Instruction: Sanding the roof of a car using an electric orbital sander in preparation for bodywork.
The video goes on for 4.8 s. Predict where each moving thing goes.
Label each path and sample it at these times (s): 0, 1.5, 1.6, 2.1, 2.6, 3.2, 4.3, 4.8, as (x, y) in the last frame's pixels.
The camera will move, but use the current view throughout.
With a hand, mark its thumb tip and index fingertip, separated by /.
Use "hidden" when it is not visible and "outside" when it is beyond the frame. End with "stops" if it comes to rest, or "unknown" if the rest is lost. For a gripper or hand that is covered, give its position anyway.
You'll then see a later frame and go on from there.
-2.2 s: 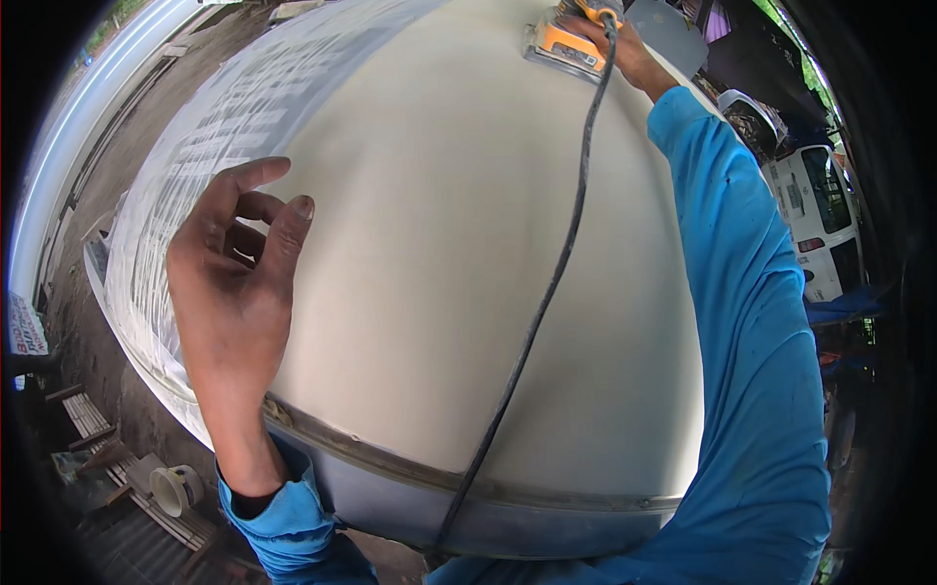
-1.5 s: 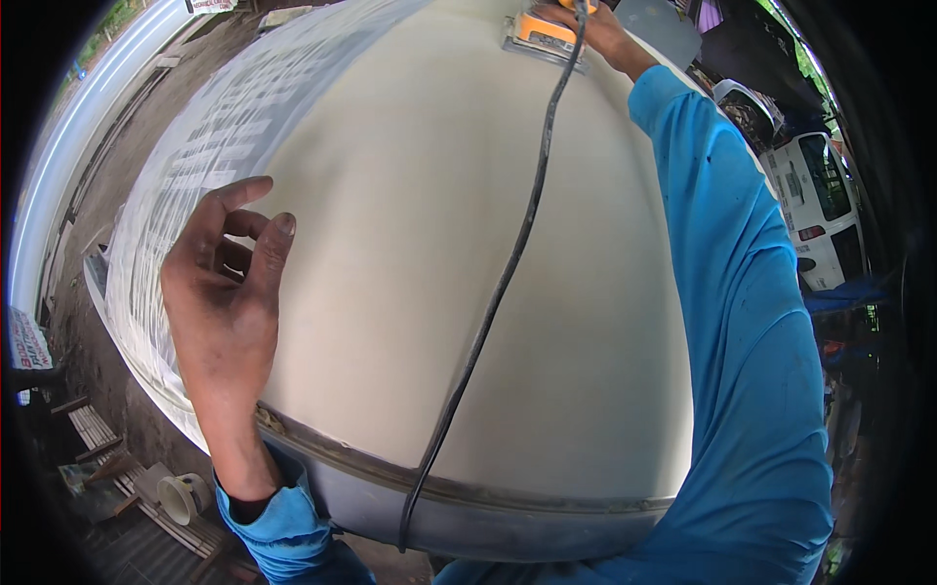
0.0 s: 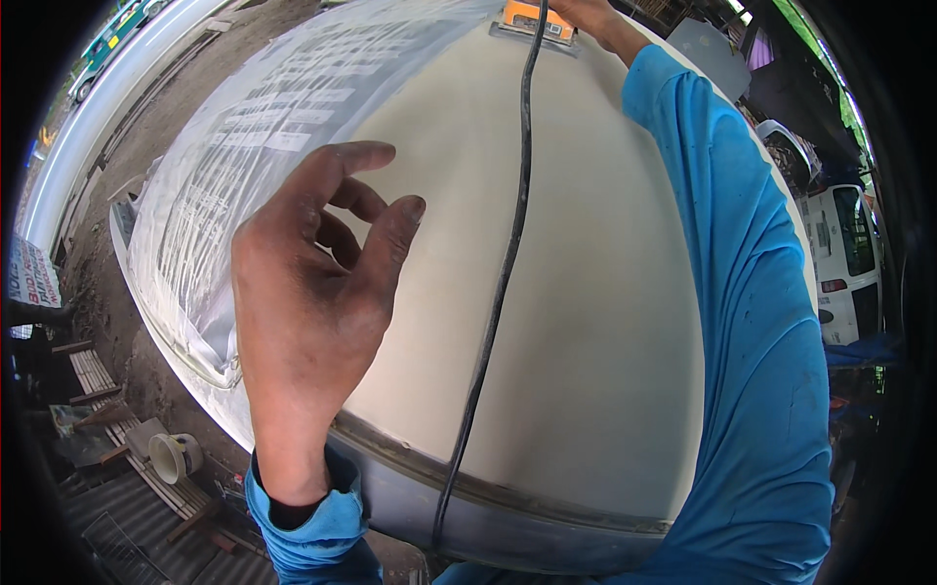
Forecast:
orange and grey corded orbital sander: (539, 15) (536, 25) (547, 23) (491, 43) (429, 124) (344, 240) (595, 148) (758, 269)
left hand: (411, 210)/(387, 161) (414, 201)/(396, 155) (402, 186)/(384, 148) (312, 132)/(304, 122) outside (364, 201)/(341, 84) (634, 129)/(630, 52) (780, 269)/(797, 217)
right hand: outside (518, 26)/(532, 9) (527, 21)/(540, 3) (457, 54)/(477, 23) (389, 103)/(377, 34) (290, 269)/(338, 142) (795, 448)/(809, 435) (762, 491)/(781, 474)

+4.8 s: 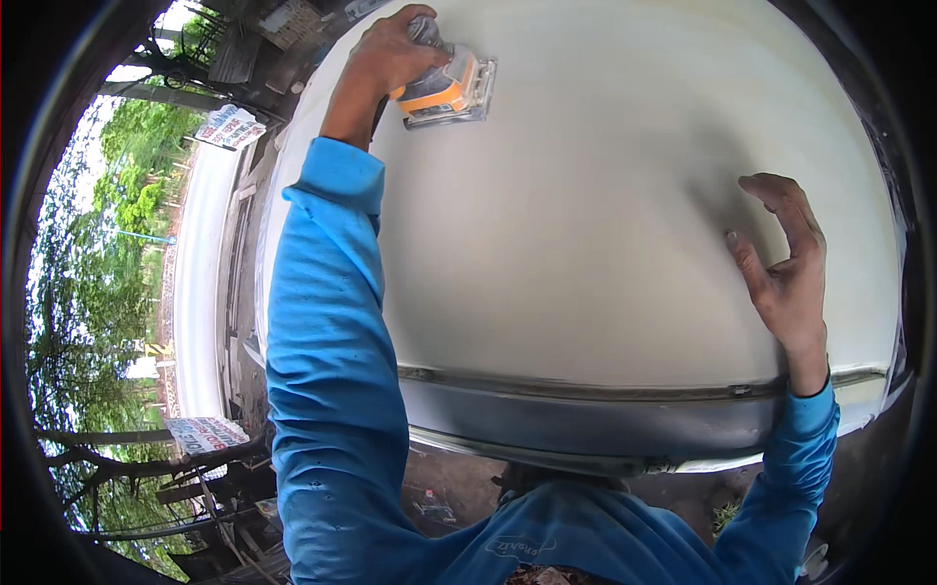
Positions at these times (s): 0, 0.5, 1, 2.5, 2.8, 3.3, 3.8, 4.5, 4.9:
orange and grey corded orbital sander: (439, 76) (373, 97) (274, 191) (285, 144) (328, 144) (550, 186) (330, 102) (536, 57) (640, 46)
left hand: (441, 56)/(428, 15) (371, 77)/(361, 42) (265, 177)/(253, 160) (282, 129)/(265, 117) (316, 133)/(300, 102) (566, 222)/(577, 138) (323, 81)/(305, 66) (542, 59)/(535, 15) (656, 75)/(670, 35)
right hand: (743, 234)/(750, 187) (773, 240)/(777, 201) (772, 249)/(773, 206) (783, 238)/(800, 203) (770, 232)/(776, 193) (795, 208)/(801, 181) (803, 208)/(816, 184) (814, 181)/(818, 157) (829, 180)/(834, 162)

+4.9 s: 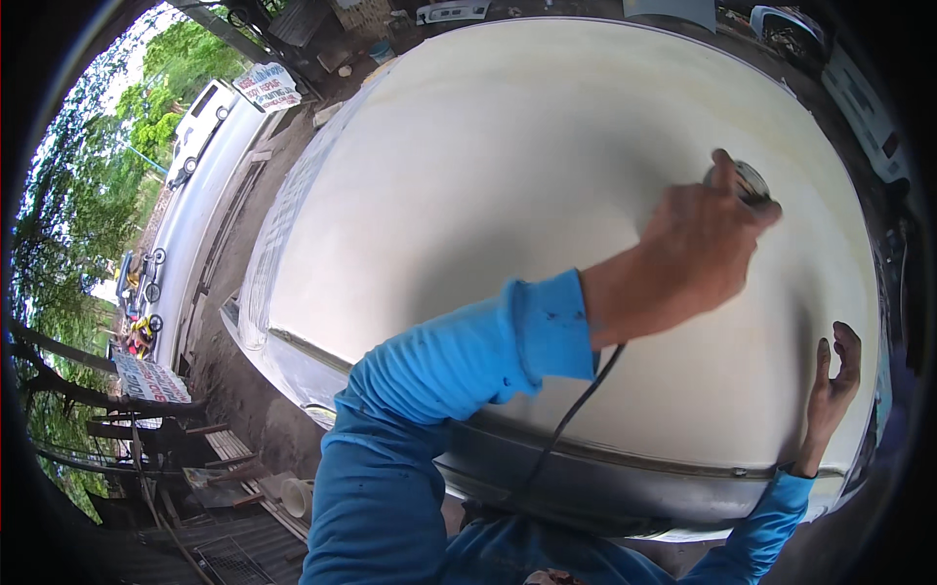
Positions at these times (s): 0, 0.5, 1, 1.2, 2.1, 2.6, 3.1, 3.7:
orange and grey corded orbital sander: (732, 205) (403, 101) (580, 118) (738, 220) (476, 88) (666, 154) (803, 286) (524, 135)
left hand: (735, 237)/(760, 204) (403, 70)/(403, 57) (589, 105)/(597, 75) (752, 244)/(775, 214) (482, 67)/(484, 43) (668, 133)/(683, 106) (798, 317)/(825, 292) (526, 107)/(535, 73)
right hand: (829, 341)/(838, 325) (825, 347)/(836, 329) (830, 311)/(837, 296) (840, 308)/(846, 294) unknown

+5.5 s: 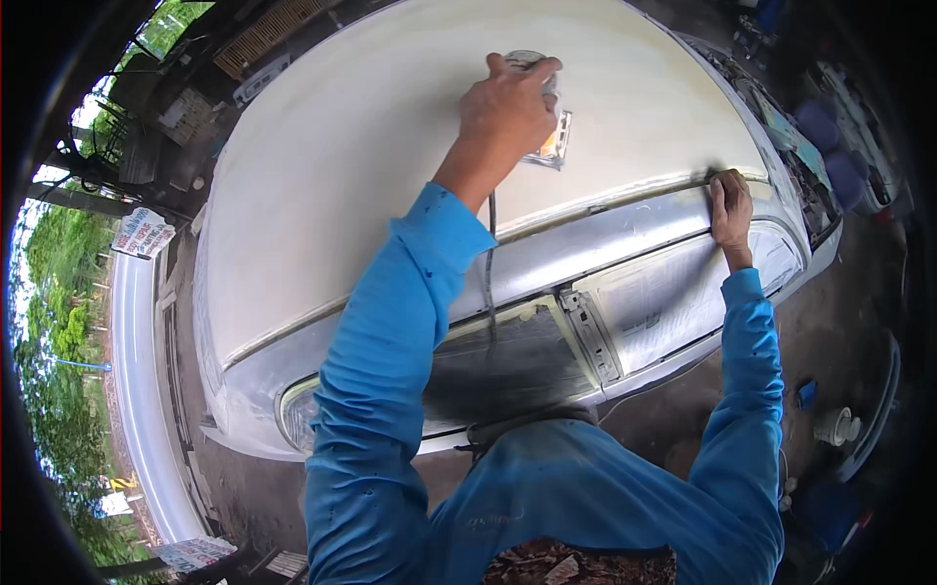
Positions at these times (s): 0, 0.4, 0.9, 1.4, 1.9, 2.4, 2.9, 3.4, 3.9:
orange and grey corded orbital sander: (536, 111) (354, 162) (228, 288) (538, 156) (295, 251) (266, 284) (507, 172) (231, 290) (281, 243)
left hand: (529, 98)/(534, 64) (343, 151)/(342, 113) (211, 278)/(201, 259) (535, 150)/(543, 108) (283, 247)/(273, 211) (254, 282)/(240, 250) (537, 184)/(543, 143) (222, 288)/(197, 264) (272, 226)/(253, 200)

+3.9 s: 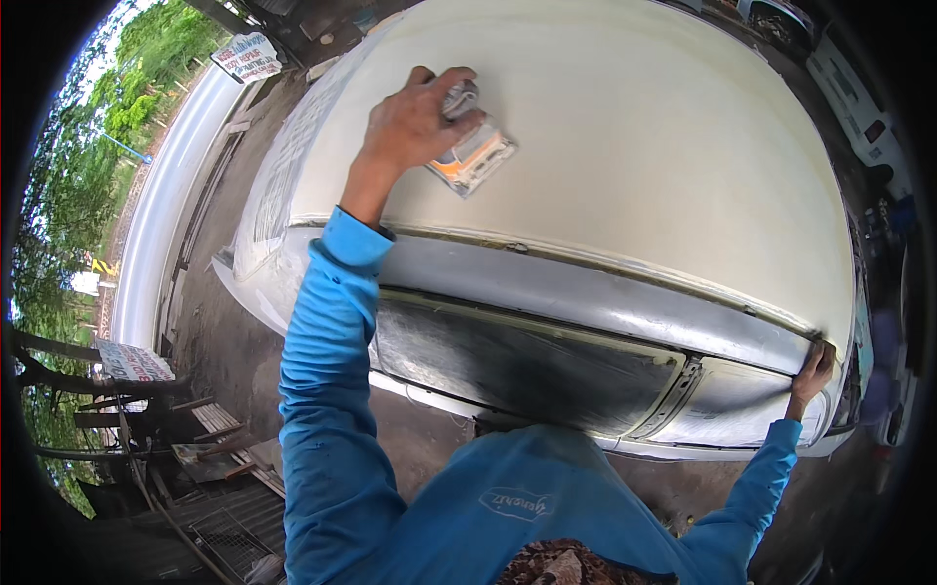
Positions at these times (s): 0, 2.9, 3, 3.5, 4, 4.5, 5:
orange and grey corded orbital sander: (467, 140) (481, 35) (463, 27) (576, 112) (524, 48) (541, 47) (629, 124)
left hand: (469, 118)/(463, 79) (490, 20)/outside (472, 13)/outside (580, 106)/(587, 62) (528, 30)/(526, 4) (547, 31)/(541, 3) (614, 121)/(633, 75)
right hand: (821, 348)/(821, 341) (813, 379)/(818, 374) (819, 376)/(818, 375) (812, 364)/(813, 361) (808, 392)/(817, 376) stops

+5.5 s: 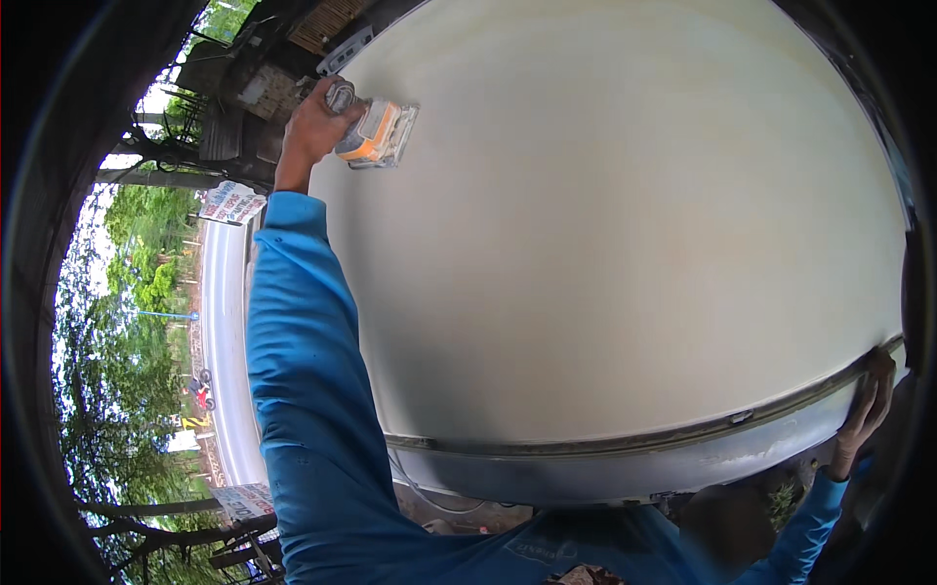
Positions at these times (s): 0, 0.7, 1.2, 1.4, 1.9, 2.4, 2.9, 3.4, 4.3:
orange and grey corded orbital sander: (369, 126) (404, 167) (423, 159) (538, 308) (434, 117) (562, 252) (474, 108) (533, 176) (485, 91)
left hand: (366, 107)/(343, 83) (394, 145)/(372, 104) (413, 147)/(384, 96) (550, 345)/(548, 255) (434, 96)/(404, 56) (593, 251)/(572, 168) (479, 85)/(451, 39) (537, 164)/(512, 86) (489, 69)/(457, 17)

